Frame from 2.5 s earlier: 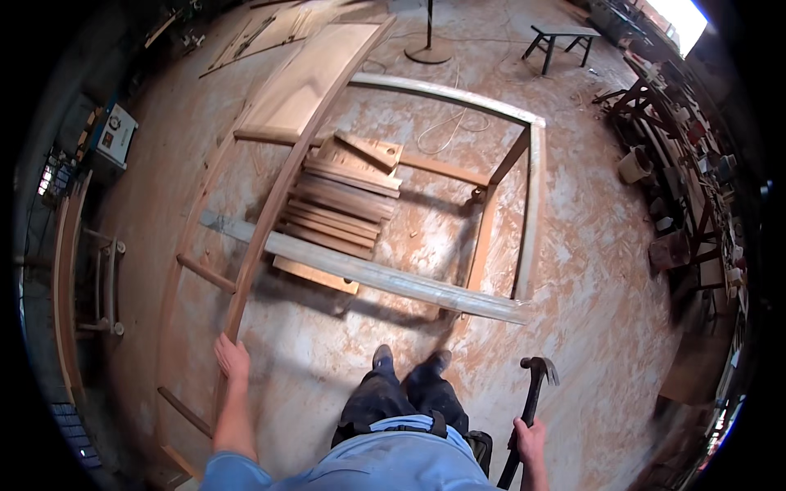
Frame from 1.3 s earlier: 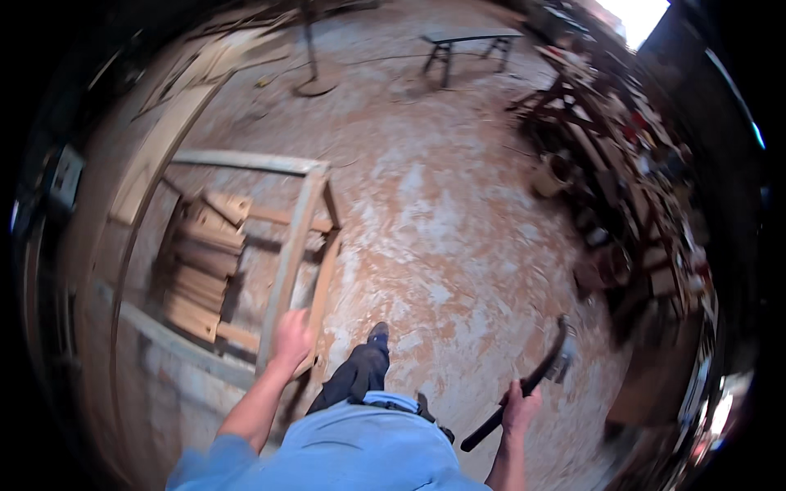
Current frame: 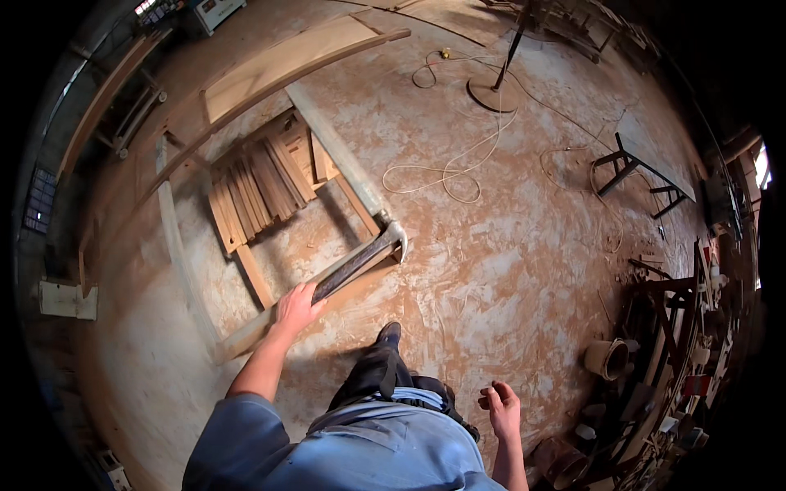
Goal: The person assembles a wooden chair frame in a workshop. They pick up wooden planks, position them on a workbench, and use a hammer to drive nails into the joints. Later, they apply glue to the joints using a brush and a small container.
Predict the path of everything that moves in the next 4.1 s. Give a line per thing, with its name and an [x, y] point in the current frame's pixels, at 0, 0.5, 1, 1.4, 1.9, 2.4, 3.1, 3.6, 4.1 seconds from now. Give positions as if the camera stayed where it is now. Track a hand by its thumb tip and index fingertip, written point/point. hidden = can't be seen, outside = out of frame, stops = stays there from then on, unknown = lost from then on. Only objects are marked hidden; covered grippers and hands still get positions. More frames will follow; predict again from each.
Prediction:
claw hammer with dark handle: [352, 264] [320, 275] hidden hidden hidden hidden hidden hidden hidden
left hand: [324, 303]/[314, 285] [296, 310]/[288, 291] [397, 189]/[390, 191] [533, 134]/[524, 137] [590, 84]/[589, 88] [602, 64]/[598, 70] [628, 54]/[624, 57] [641, 54]/[638, 57] [649, 57]/[646, 59]
right hand: [490, 389]/[490, 383] [530, 340]/[526, 342] [598, 223]/[593, 221] [611, 185]/[603, 184] [621, 123]/[613, 124] [629, 104]/[624, 107] [647, 83]/[646, 85] [659, 74]/[656, 78] [666, 78]/[665, 80]

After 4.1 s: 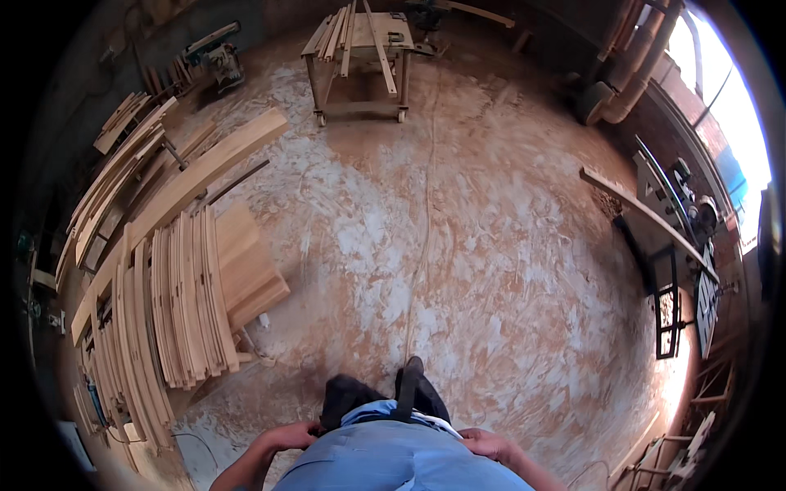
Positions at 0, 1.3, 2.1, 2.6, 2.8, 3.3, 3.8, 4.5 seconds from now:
long light wooden rail with mortises: [379, 47] [378, 47] [371, 25] [377, 29] [382, 27] [389, 31] [390, 37] [382, 30]
long darker wooden rail with mortises: [349, 37] [349, 37] [348, 26] [356, 20] [361, 17] [370, 19] [369, 26] [364, 24]
left hand: [326, 443]/[327, 436] [326, 116]/[324, 124] [349, 94]/[346, 101] [365, 114]/[355, 123] [367, 111]/[357, 120] [371, 107]/[361, 113] [370, 106]/[366, 113] [363, 112]/[366, 117]
right hand: [450, 441]/[445, 446] [384, 105]/[396, 108] [388, 96]/[388, 101] [398, 92]/[387, 99] [404, 87]/[390, 91] [405, 81]/[396, 89] [407, 76]/[395, 82] [397, 98]/[381, 103]

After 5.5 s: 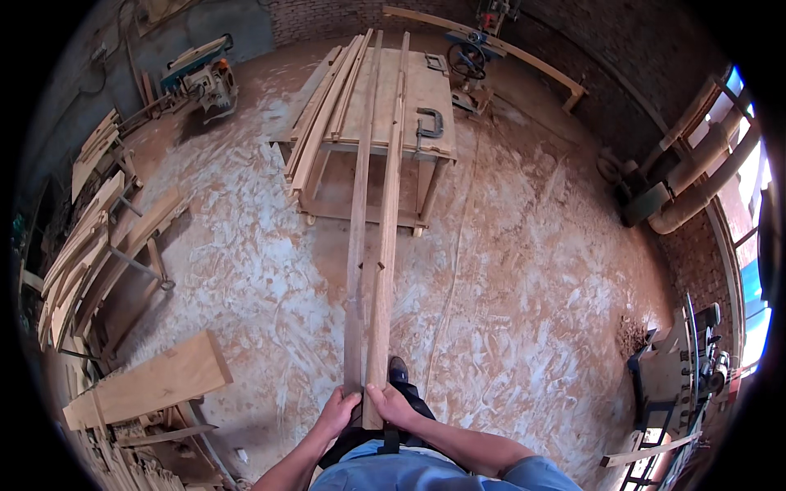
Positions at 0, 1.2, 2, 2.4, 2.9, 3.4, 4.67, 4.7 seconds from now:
long light wooden rail with mortises: [392, 190] [373, 211] [354, 251] [363, 304] outside hidden hidden hidden
long darker wooden rail with mortises: [360, 190] [346, 208] [338, 250] [348, 306] outside hidden hidden hidden
left hand: [357, 395]/[356, 389] outside [366, 488]/[327, 476] outside outside unknown
right hand: [368, 386]/[367, 389] [375, 278]/[345, 296] [376, 294]/[355, 311] [360, 288]/[347, 299] [355, 363]/[330, 360] unknown

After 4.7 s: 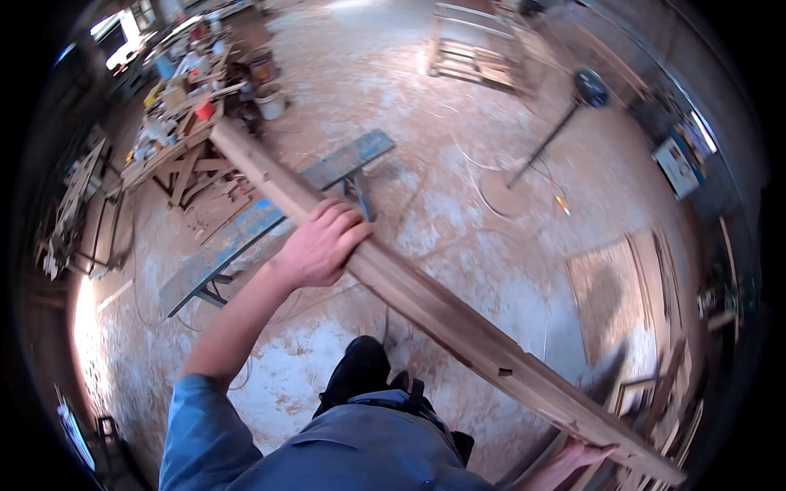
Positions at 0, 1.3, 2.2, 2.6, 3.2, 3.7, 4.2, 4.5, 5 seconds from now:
long light wooden rail with mortises: [411, 304] [417, 58] [421, 19] [424, 16] [445, 0] outside [454, 5] [447, 35] [458, 6]
long darker wooden rail with mortises: [421, 288] [427, 57] [428, 18] [430, 15] outside outside [458, 5] stops
left hand: [346, 256]/[371, 225] [421, 31]/[432, 29] outside outside outside outside outside/[448, 1] [448, 4]/[448, 6] [448, 5]/[445, 6]
right hand: [617, 443]/[612, 428] [516, 151]/[511, 156] [459, 75]/[456, 76] [450, 52]/[450, 54] [448, 20]/[450, 27] [451, 18]/[457, 24] [451, 23]/[459, 26] stops

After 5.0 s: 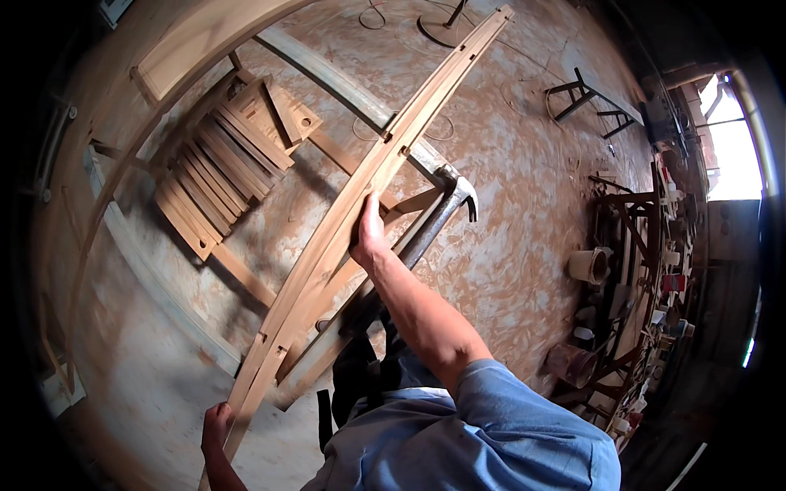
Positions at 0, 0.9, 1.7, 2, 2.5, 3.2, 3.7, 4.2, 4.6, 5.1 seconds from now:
long light wooden rail with mortises: [348, 227] [361, 161] stops
long darker wooden rail with mortises: [334, 217] [345, 153] stops
left hand: [226, 406]/[231, 411] [353, 297]/[348, 272] [429, 260]/[416, 231] [476, 206]/[476, 187] [535, 201]/[527, 197] [604, 253]/[594, 244] [631, 282]/[623, 283] [613, 319]/[607, 323] [610, 338]/[602, 334] [618, 306]/[612, 305]
right hand: [377, 190]/[348, 196] [489, 284]/[480, 288] [548, 324]/[541, 327] [592, 297]/[585, 300] [631, 300]/[627, 300] [650, 277]/[649, 280] [655, 276]/[656, 275] [642, 282]/[641, 282] [634, 278]/[632, 277] [632, 234]/[623, 233]

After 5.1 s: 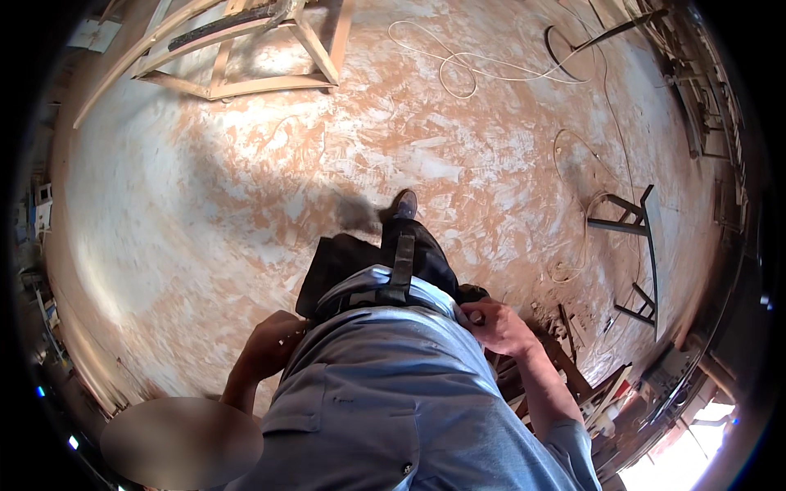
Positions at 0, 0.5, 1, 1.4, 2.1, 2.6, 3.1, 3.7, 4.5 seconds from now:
left hand: [305, 336]/[307, 327] [276, 343]/[285, 333] [271, 335]/[275, 320] [275, 352]/[284, 342] [278, 376]/[286, 368] [271, 377]/[280, 370] [272, 355]/[282, 351] [268, 275]/[283, 281] [249, 349]/[258, 353]
right hand: [466, 325]/[461, 310] [470, 314]/[469, 312] [447, 315]/[436, 313] [485, 312]/[481, 317] [463, 334]/[458, 337] [464, 320]/[458, 324] [461, 310]/[453, 314] [488, 315]/[467, 320] [474, 340]/[467, 344]

